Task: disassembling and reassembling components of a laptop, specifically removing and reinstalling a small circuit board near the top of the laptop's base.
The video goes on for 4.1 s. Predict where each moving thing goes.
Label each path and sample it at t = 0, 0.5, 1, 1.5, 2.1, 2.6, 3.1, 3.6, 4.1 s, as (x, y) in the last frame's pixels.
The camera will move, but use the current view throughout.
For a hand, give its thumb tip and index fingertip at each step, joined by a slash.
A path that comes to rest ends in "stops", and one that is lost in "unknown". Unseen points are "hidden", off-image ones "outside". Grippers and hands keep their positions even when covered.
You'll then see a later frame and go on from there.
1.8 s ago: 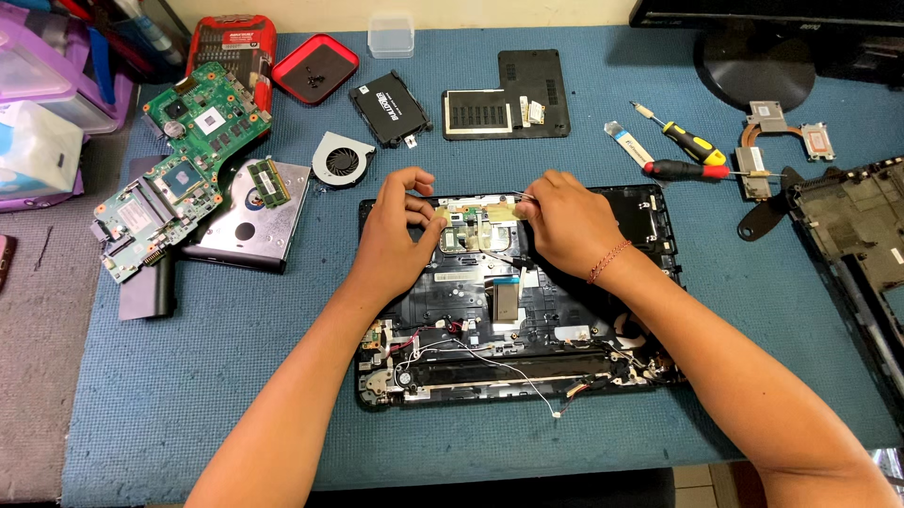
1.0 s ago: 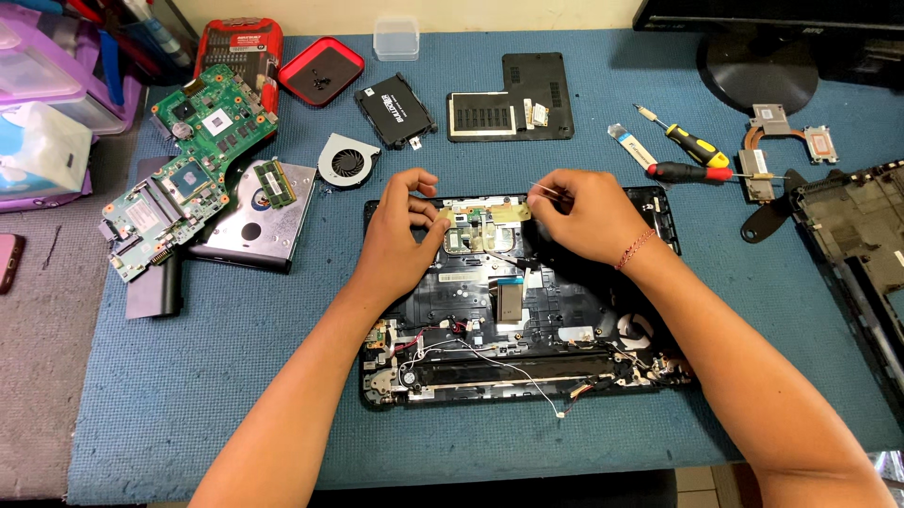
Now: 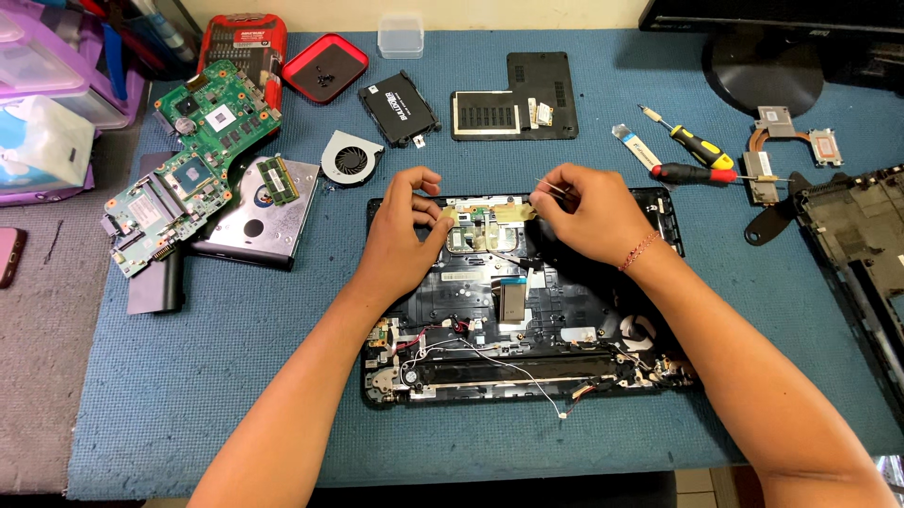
red and black screwdriver: (702, 175) (702, 175) (702, 175) (702, 175) (702, 175) (702, 175) (702, 175) (711, 149) (672, 89)
metal tweezers: (554, 189) (543, 195) (542, 205) (546, 196) (544, 199) (732, 165) (799, 303) hidden hidden
left hand: (446, 220)/(434, 180) (444, 220)/(433, 180) (445, 220)/(433, 181) (441, 218)/(425, 178) (436, 214)/(420, 173) (443, 214)/(423, 176) (440, 214)/(415, 176) (447, 213)/(430, 179) (448, 211)/(432, 175)
right hand: (538, 200)/(541, 197) (529, 208)/(535, 204) (525, 219)/(522, 204) (528, 211)/(522, 194) (534, 211)/(528, 197) (716, 171)/(700, 157) (739, 231)/(759, 202) (717, 163)/(731, 157) (654, 99)/(655, 94)

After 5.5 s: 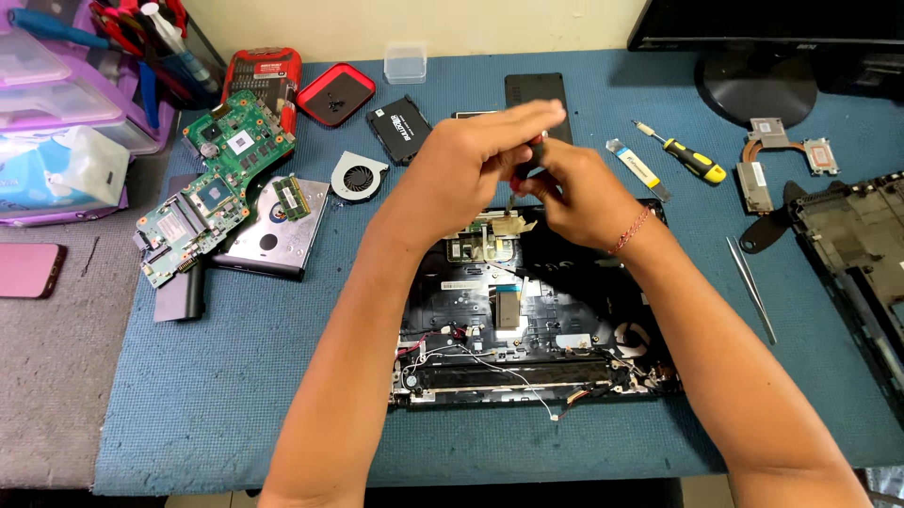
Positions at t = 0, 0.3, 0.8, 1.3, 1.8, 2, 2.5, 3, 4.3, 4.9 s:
red and black screwdriver: (525, 169) (528, 157) (530, 142) (517, 165) (516, 164) (526, 149) (527, 142) (518, 136) (637, 84) (543, 142)
left hand: (514, 149)/(558, 115) (518, 142)/(563, 124) (555, 132)/(512, 128) (538, 148)/(544, 133) (538, 128)/(546, 118) (580, 147)/(518, 129) (553, 139)/(567, 84) (546, 122)/(540, 68) (534, 117)/(532, 101) (433, 203)/(442, 175)
right hand: (535, 184)/(522, 181) (506, 184)/(517, 164) (511, 190)/(527, 176) (517, 185)/(521, 178) (528, 168)/(513, 152) (513, 183)/(515, 163) (528, 169)/(516, 175) (522, 166)/(517, 162) (626, 74)/(630, 84) (526, 147)/(542, 131)

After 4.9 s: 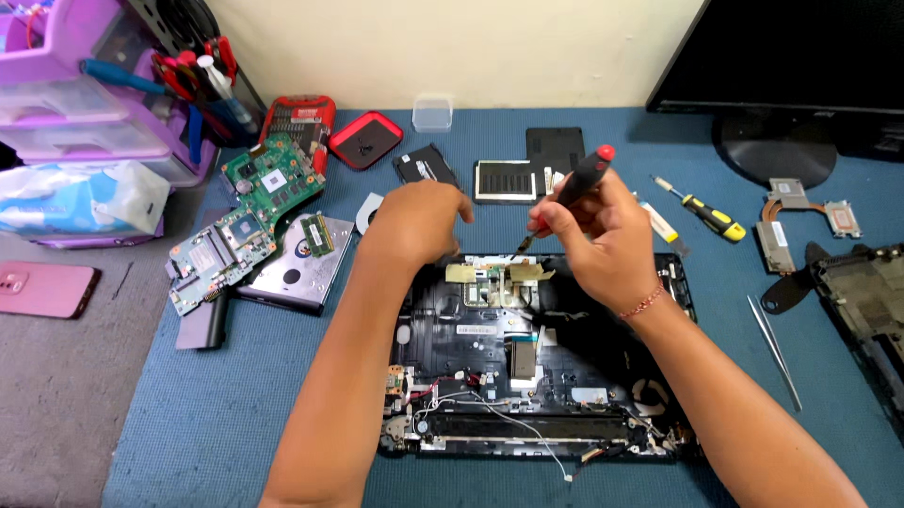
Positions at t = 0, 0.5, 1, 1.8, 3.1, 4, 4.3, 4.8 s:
red and black screwdriver: (562, 200) (530, 223) (508, 227) (504, 225) (507, 208) (510, 211) (566, 172) (670, 131)
left hand: (452, 248)/(461, 221) (466, 263)/(469, 254) (488, 190)/(532, 165) (516, 217)/(537, 214) (551, 212)/(497, 204) (536, 214)/(535, 155) (490, 194)/(498, 173) (518, 175)/(518, 174)
right hand: (546, 204)/(561, 190) (518, 221)/(527, 210) (493, 242)/(509, 236) (498, 237)/(494, 225) (485, 246)/(494, 228) (500, 241)/(496, 235) (555, 184)/(564, 145) (666, 137)/(687, 107)

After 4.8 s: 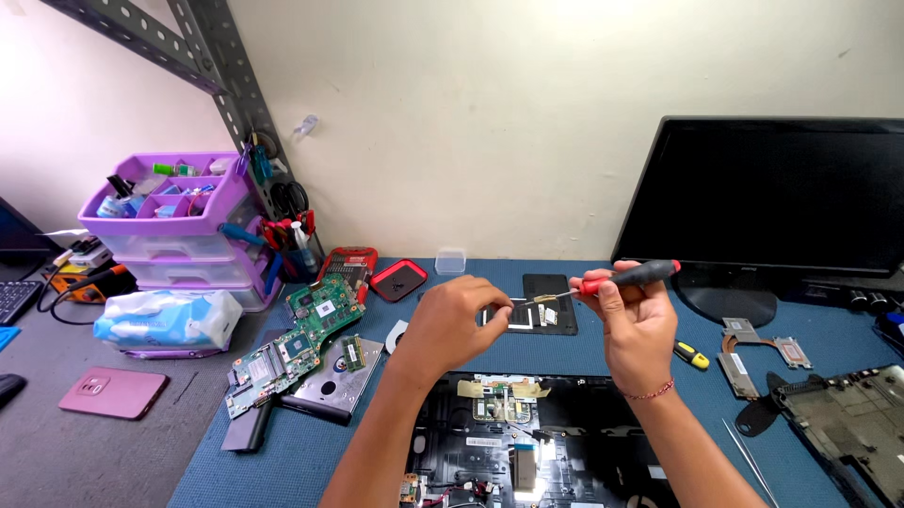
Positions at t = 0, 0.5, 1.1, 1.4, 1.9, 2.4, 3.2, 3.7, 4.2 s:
red and black screwdriver: (610, 281) (604, 291) (602, 292) (560, 327) (539, 367) (543, 364) (551, 363) stops
left hand: (509, 306)/(509, 306) (524, 306)/(528, 299) (512, 319)/(515, 299) (499, 381)/(501, 371) (492, 376)/(493, 372) (496, 389)/(502, 377) (501, 376)/(492, 381) (499, 374)/(493, 379) (501, 378)/(492, 388)
right hand: (607, 285)/(619, 266) (592, 297)/(612, 265) (590, 300)/(611, 265) (552, 348)/(551, 349) (534, 390)/(542, 375) (535, 388)/(539, 375) (532, 383)/(537, 375) (527, 382)/(535, 363) (529, 392)/(534, 377)

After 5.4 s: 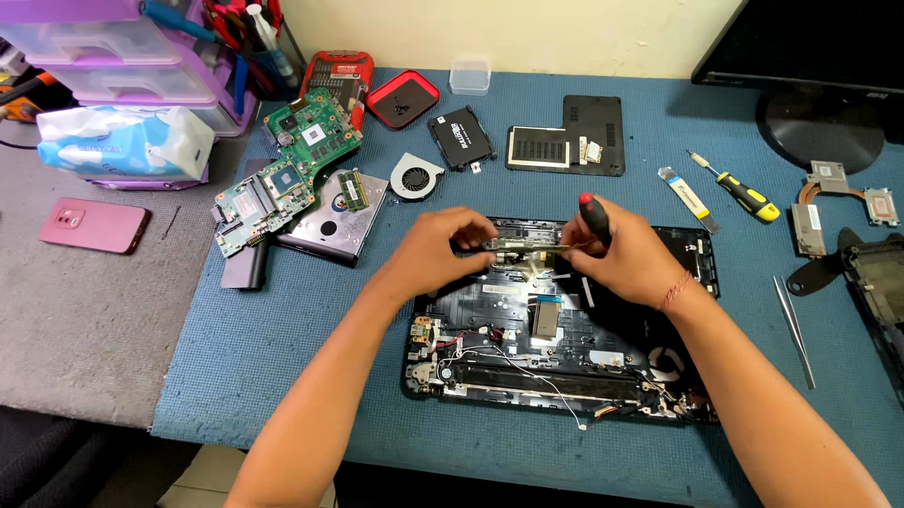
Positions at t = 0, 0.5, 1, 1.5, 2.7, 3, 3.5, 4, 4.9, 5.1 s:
red and black screwdriver: (597, 226) (595, 259) (595, 259) (594, 258) (608, 219) (602, 214) (607, 204) (597, 228) (568, 238) (569, 236)
left hand: (488, 262)/(494, 236) (486, 274)/(479, 239) (485, 270)/(481, 245) (482, 262)/(481, 252) (482, 230)/(492, 217) (495, 236)/(497, 211) (502, 234)/(502, 208) (503, 229)/(504, 206) (504, 232)/(505, 211) (505, 232)/(506, 214)
right hand: (568, 259)/(582, 239) (571, 270)/(575, 260) (568, 268)/(576, 259) (568, 269)/(573, 263) (572, 236)/(591, 232) (570, 232)/(585, 225) (572, 224)/(591, 216) (569, 228)/(585, 222) (538, 249)/(547, 240) (537, 246)/(545, 238)

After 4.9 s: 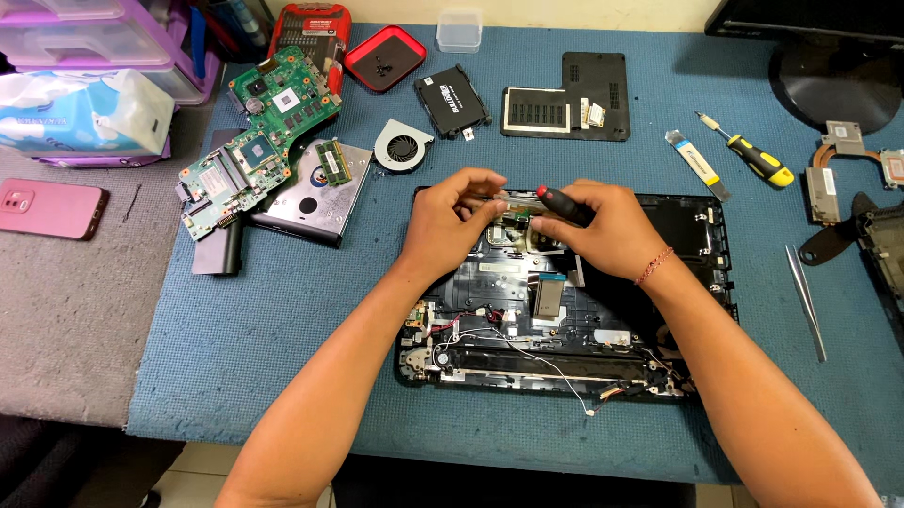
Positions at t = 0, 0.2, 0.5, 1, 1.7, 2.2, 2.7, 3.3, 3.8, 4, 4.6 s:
red and black screwdriver: (571, 210) (571, 208) (572, 203) (732, 162) (760, 251) stops
metal tweezers: (805, 301) (805, 301) (805, 301) (816, 301) (831, 303) (827, 231) (557, 217) (543, 212) (533, 228) (546, 213) (533, 207)
right hand: (539, 223)/(549, 213) (538, 220)/(546, 211) (539, 219)/(548, 204) (729, 177)/(717, 169) (749, 250)/(787, 222) (806, 252)/(833, 245) (574, 223)/(566, 218) (558, 218)/(550, 214) (540, 231)/(536, 228) (552, 217)/(549, 213) (545, 209)/(540, 208)

